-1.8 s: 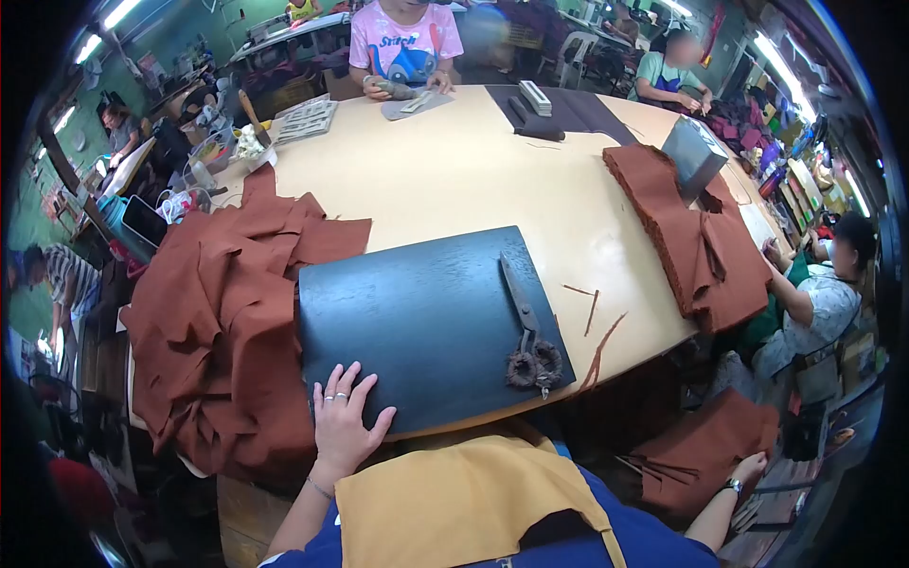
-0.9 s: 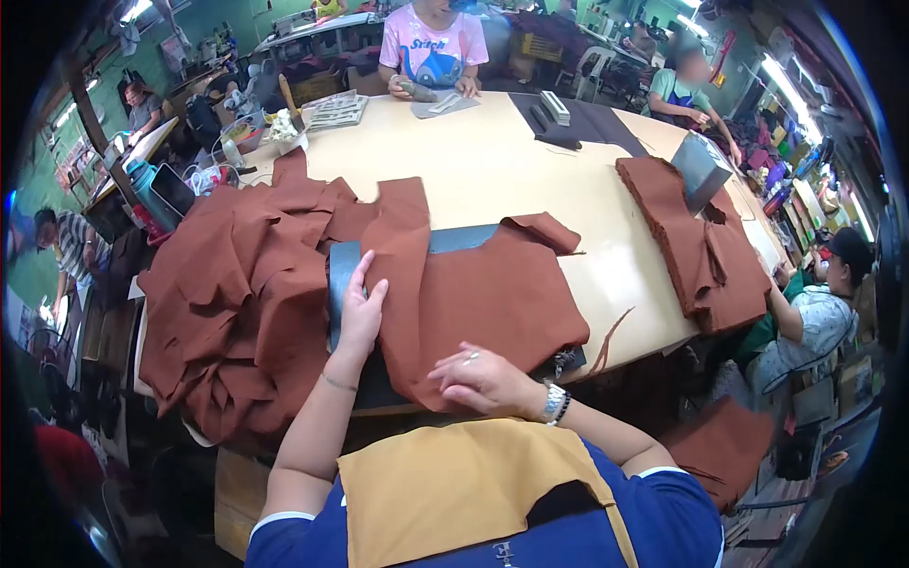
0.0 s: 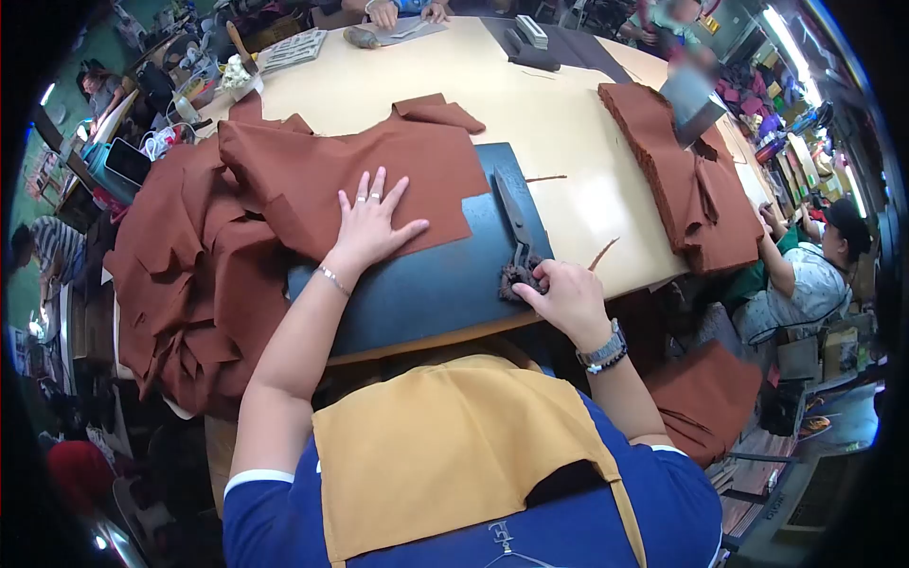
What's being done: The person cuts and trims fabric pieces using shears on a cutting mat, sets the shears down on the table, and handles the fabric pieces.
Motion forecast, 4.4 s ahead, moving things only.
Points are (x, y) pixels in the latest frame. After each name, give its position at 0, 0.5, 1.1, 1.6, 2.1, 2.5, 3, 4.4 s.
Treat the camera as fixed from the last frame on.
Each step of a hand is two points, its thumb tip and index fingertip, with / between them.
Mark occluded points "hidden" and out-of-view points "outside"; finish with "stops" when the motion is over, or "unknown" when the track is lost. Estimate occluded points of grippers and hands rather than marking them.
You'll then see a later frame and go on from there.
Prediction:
large shears with cloth-wrapped handles: (520, 247) (541, 280) (533, 287) (535, 291) (537, 285) (540, 284) (541, 286) (544, 296)
left hand: (425, 226)/(404, 180) (417, 210)/(427, 193) unknown
right hand: (522, 288)/(543, 281) (548, 302)/(541, 305) (548, 302)/(532, 322) (546, 310)/(541, 327) (548, 297)/(542, 315) (549, 296)/(543, 314) (549, 298)/(542, 315) (554, 310)/(546, 327)

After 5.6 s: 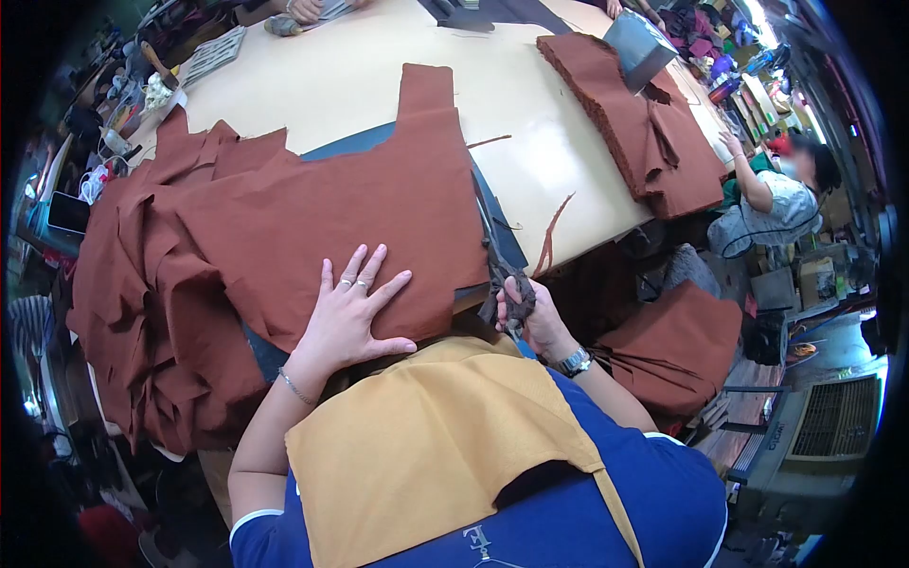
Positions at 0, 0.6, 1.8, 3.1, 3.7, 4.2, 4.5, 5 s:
large shears with cloth-wrapped handles: (498, 264) (500, 264) (504, 263) (493, 242) (490, 232) (488, 226) stops
rust-brown fabric bag panel with two straps: (334, 246) hidden (336, 262) (328, 277) (326, 278) (328, 285) (330, 279) hidden
right hand: (507, 282)/(502, 294) (512, 274)/(501, 292) (511, 274)/(505, 293) (495, 245)/(491, 270) (492, 234)/(489, 259) (488, 226)/(486, 250) (487, 232)/(487, 254) (487, 218)/(484, 243)

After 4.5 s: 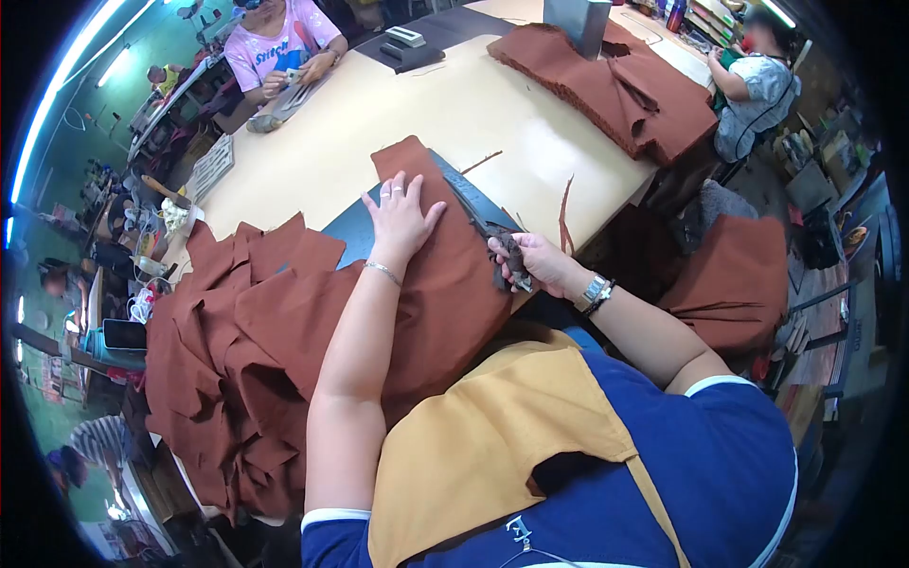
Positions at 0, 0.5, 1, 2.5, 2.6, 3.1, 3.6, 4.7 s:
large shears with cloth-wrapped handles: (490, 231) (489, 230) (482, 224) (474, 209) (472, 206) (468, 198) (468, 193) (469, 183)
rust-brown fabric bag panel with two straps: (376, 327) hidden hidden (372, 337) (372, 338) (371, 340) (370, 342) (392, 343)
right hand: (492, 239)/(501, 258) (488, 226)/(496, 250) (479, 222)/(486, 244) (468, 207)/(478, 234) (467, 202)/(476, 230) (464, 200)/(472, 226) (465, 193)/(473, 220) (482, 178)/(482, 207)

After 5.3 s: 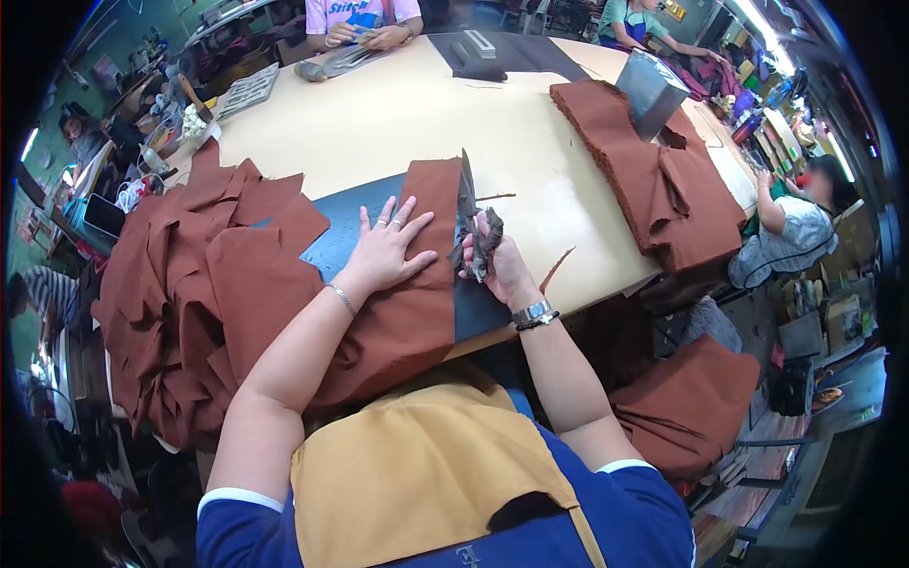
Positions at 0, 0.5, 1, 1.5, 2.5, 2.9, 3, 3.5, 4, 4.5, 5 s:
large shears with cloth-wrapped handles: (470, 214) (470, 216) (469, 219) (498, 210) (512, 361) (515, 345) (513, 346) (502, 341) stops
rust-brown fabric bag panel with two straps: (338, 338) (337, 338) (336, 338) (335, 338) (267, 300) (277, 287) (279, 291) (278, 297) (278, 298) (279, 298) hidden
right hand: (485, 213)/(468, 242) (481, 215)/(468, 242) (476, 220)/(469, 241) (482, 227)/(475, 232) (540, 387)/(540, 398) (553, 368)/(532, 394) (545, 366)/(525, 391) (516, 369)/(514, 384) stops

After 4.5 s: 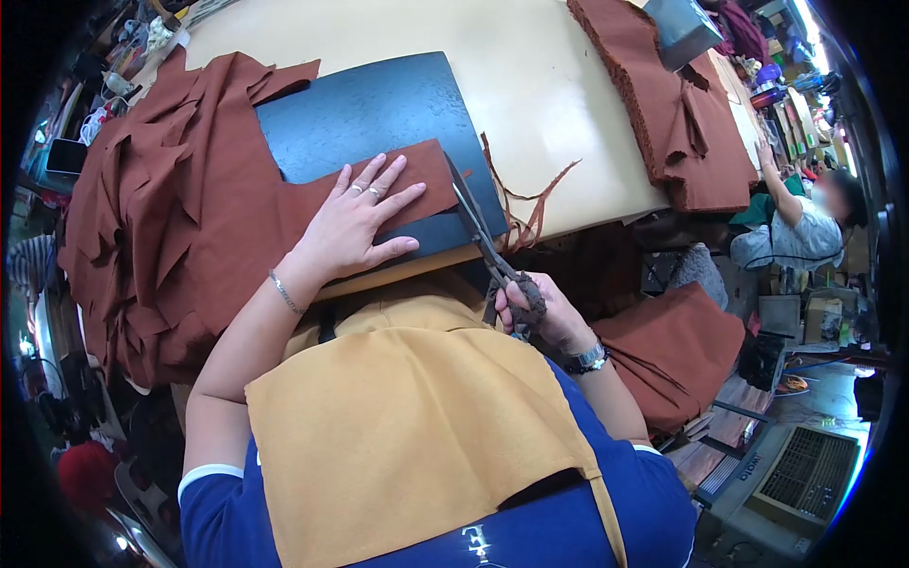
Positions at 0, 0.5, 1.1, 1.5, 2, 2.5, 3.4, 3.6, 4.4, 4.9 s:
large shears with cloth-wrapped handles: (493, 256) (494, 260) (495, 261) (496, 260) (501, 251) (523, 227) (513, 266) (509, 271) (447, 257) (477, 279)
rust-brown fabric bag panel with two straps: (232, 206) hidden hidden hidden (230, 211) (303, 155) (275, 130) (277, 133) (296, 137) (300, 130)
right hand: (504, 287)/(503, 305) (505, 295)/(503, 309) (502, 291)/(500, 304) (505, 289)/(503, 304) (510, 280)/(507, 295) (522, 259)/(515, 269) (533, 299)/(537, 309) (536, 308)/(539, 317) (475, 270)/(478, 299) (523, 300)/(528, 316)

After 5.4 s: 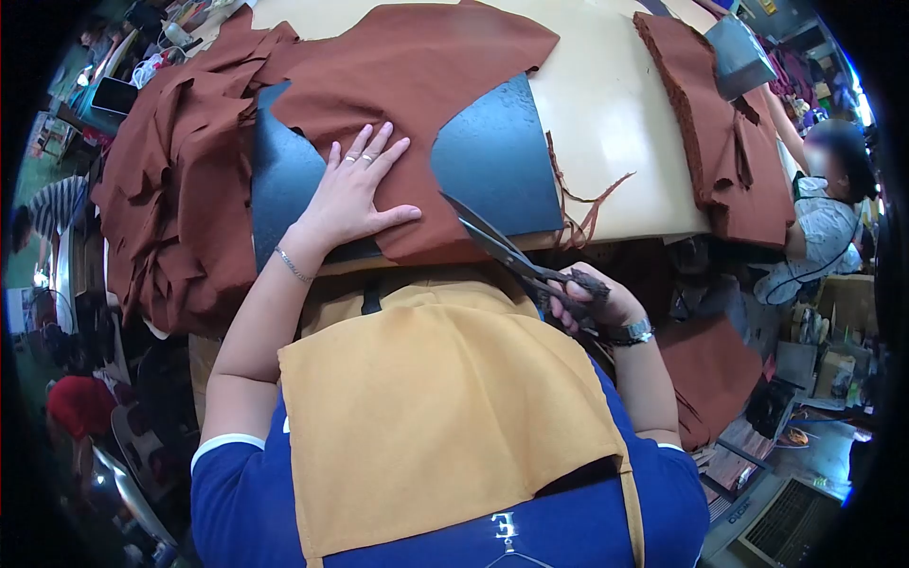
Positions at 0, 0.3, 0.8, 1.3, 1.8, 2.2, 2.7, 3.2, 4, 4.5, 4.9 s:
large shears with cloth-wrapped handles: (525, 266) (513, 263) (507, 261) (504, 259) (508, 258) (504, 256) (508, 256) (513, 258) (516, 259) (522, 256) (522, 249)
rust-brown fabric bag panel with two straps: (384, 99) (378, 103) (377, 109) (383, 112) (397, 102) (389, 96) (385, 104) (386, 112) (387, 112) (388, 125) (390, 132)
left hand: (414, 216)/(403, 141) (411, 215)/(397, 143) (418, 222)/(397, 149) (427, 227)/(401, 154) (412, 185)/(403, 117) (414, 193)/(409, 120) (424, 200)/(406, 127) (438, 203)/(412, 134) (434, 190)/(417, 119) (450, 196)/(427, 127) (461, 187)/(439, 119)
right hand: (562, 284)/(563, 308) (536, 290)/(539, 305) (529, 298)/(532, 307) (521, 291)/(526, 302) (526, 290)/(529, 305) (518, 279)/(519, 297) (518, 279)/(519, 296) (524, 281)/(525, 300) (525, 282)/(521, 299) (530, 281)/(527, 298) (533, 280)/(529, 297)

